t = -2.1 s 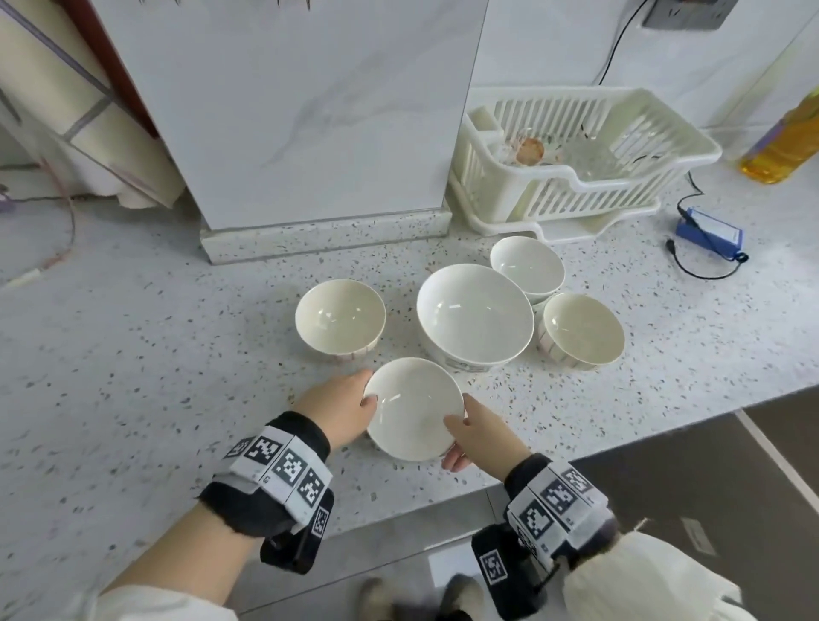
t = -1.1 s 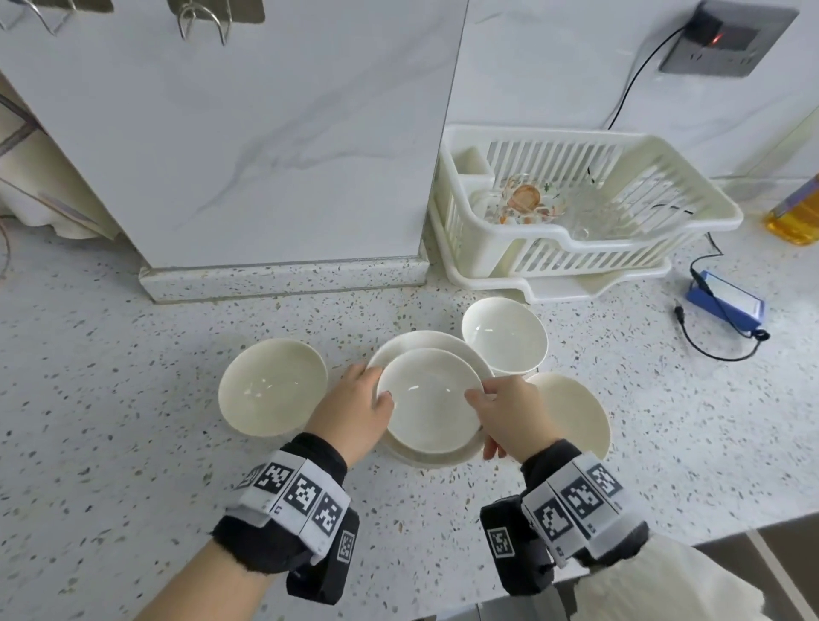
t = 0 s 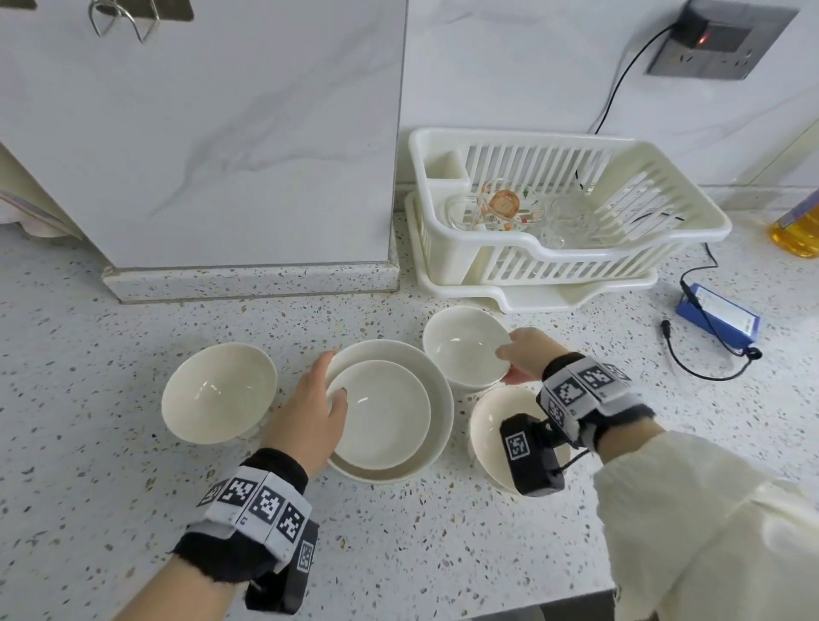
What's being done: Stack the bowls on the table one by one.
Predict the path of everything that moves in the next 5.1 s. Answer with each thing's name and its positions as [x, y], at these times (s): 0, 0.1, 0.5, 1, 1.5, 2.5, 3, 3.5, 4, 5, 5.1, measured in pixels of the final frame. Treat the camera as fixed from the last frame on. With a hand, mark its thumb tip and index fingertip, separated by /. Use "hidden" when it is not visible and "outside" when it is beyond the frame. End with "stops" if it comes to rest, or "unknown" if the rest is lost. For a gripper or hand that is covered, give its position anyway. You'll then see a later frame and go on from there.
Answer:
small white bowl: [466, 346] [465, 346] [479, 319] [389, 391] [384, 403] [372, 409] [372, 409] [372, 409] hidden hidden hidden
cream striped bowl: [505, 429] [505, 429] [505, 429] [505, 429] [505, 429] [520, 424] [401, 392] [354, 412] [346, 422] [289, 477] [289, 477]
cream striped bowl: [219, 393] [219, 393] [219, 393] [219, 393] [219, 393] [219, 393] [219, 393] [219, 393] [219, 393] [253, 337] [282, 334]
left hand: [344, 385]/[337, 347] [341, 384]/[337, 359] [331, 387]/[331, 388] [313, 373]/[333, 367] [337, 385]/[344, 372] [346, 388]/[340, 389] [327, 385]/[337, 364] [325, 395]/[348, 364] [318, 387]/[333, 369] [206, 357]/[226, 354] [230, 346]/[250, 347]
right hand: [501, 351]/[501, 351] [496, 358]/[492, 354] [519, 351]/[497, 343] [439, 396]/[423, 399] [433, 407]/[426, 411] [554, 458]/[541, 439] [459, 384]/[441, 397] [431, 393]/[421, 375] [421, 389]/[418, 410] [432, 372]/[415, 392] [441, 369]/[414, 420]

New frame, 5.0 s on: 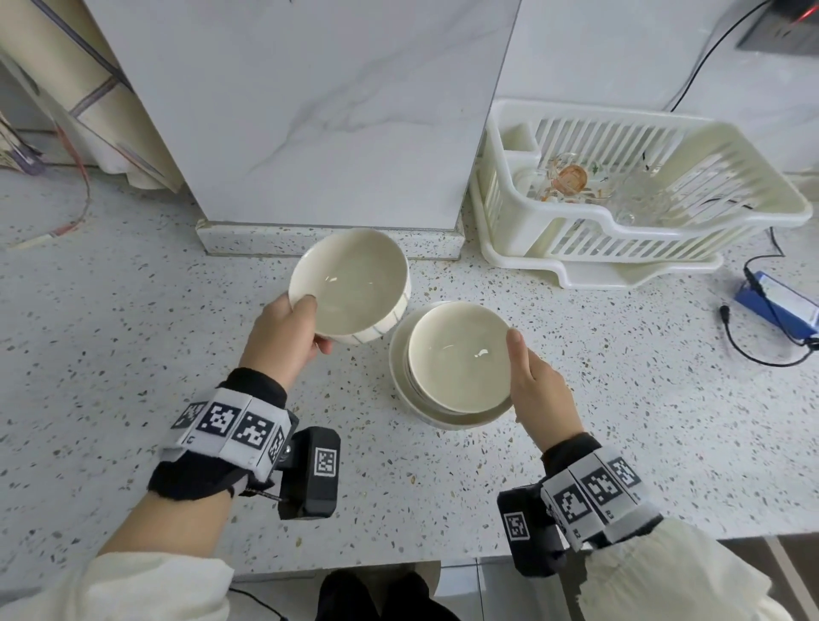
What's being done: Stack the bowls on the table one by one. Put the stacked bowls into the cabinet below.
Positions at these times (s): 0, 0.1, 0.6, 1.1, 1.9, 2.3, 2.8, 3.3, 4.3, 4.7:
large white bowl: [442, 407] [442, 407] [442, 407] [442, 407] [442, 407] [460, 414] [448, 434] [576, 620] outside [579, 561]
cream striped bowl: [461, 357] [461, 357] [461, 357] [461, 357] hidden hidden hidden hidden outside [597, 572]
cream striped bowl: [351, 286] [382, 283] [464, 346] [466, 348] [465, 351] [463, 353] [477, 379] [628, 555] outside [588, 515]
left hand: [312, 300]/[325, 300] [338, 290]/[351, 294] [415, 320]/[415, 336] [420, 314]/[418, 311] [409, 304]/[424, 300] [415, 314]/[429, 333] [428, 321]/[454, 342] [615, 479]/[624, 527] [626, 596]/[612, 588] [575, 498]/[558, 474]
right hand: [512, 330]/[487, 350] [522, 327]/[488, 374] [548, 328]/[491, 349] [520, 324]/[491, 310] [534, 325]/[516, 304] [495, 374]/[488, 359] [497, 405]/[490, 385] [628, 579]/[626, 544] outside/[626, 613] [592, 528]/[584, 514]

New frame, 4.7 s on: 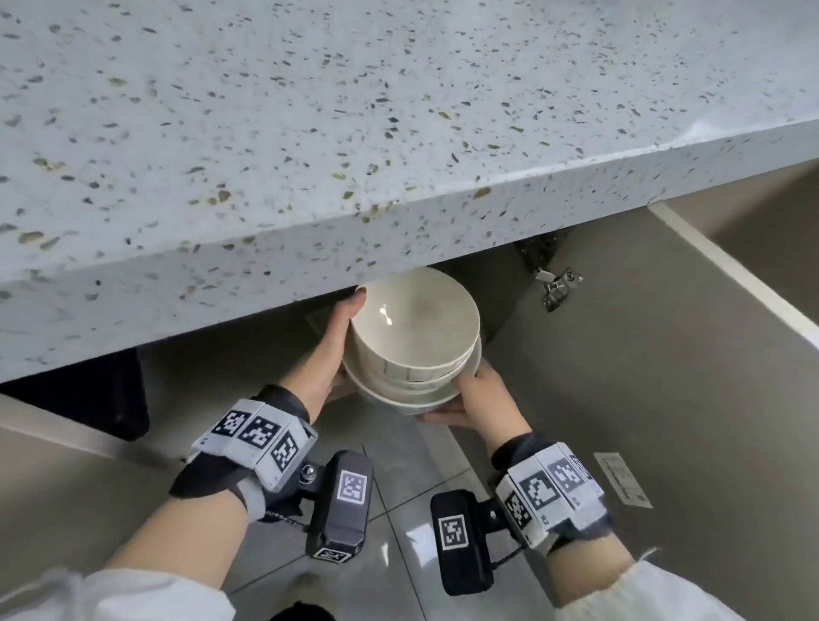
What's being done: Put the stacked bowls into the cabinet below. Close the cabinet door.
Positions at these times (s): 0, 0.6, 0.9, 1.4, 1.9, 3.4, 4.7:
large white bowl: [409, 396] [382, 360] [381, 354] [382, 351] [380, 355] [654, 410] hidden
cream striped bowl: [412, 379] [386, 333] [382, 325] [379, 319] [380, 324] [651, 358] hidden
cream striped bowl: [415, 323] [388, 291] [382, 283] [376, 278] [378, 282] [652, 297] hidden
gray-brown cabinet door: [659, 403] [659, 403] [659, 403] [659, 403] [659, 403] [737, 496] [354, 380]
gray-brown cabinet door: [58, 487] [58, 487] [58, 487] [58, 487] [58, 487] [58, 487] outside
left hand: [367, 285]/[372, 296] [352, 266]/[353, 275] [340, 265]/[350, 272] [344, 271]/[332, 266] [348, 279]/[346, 263] outside outside/[39, 434]
right hand: [447, 361]/[437, 352] [415, 336]/[406, 336] [411, 320]/[411, 314] [422, 299]/[416, 296] [427, 294]/[420, 268] outside [176, 425]/[244, 380]

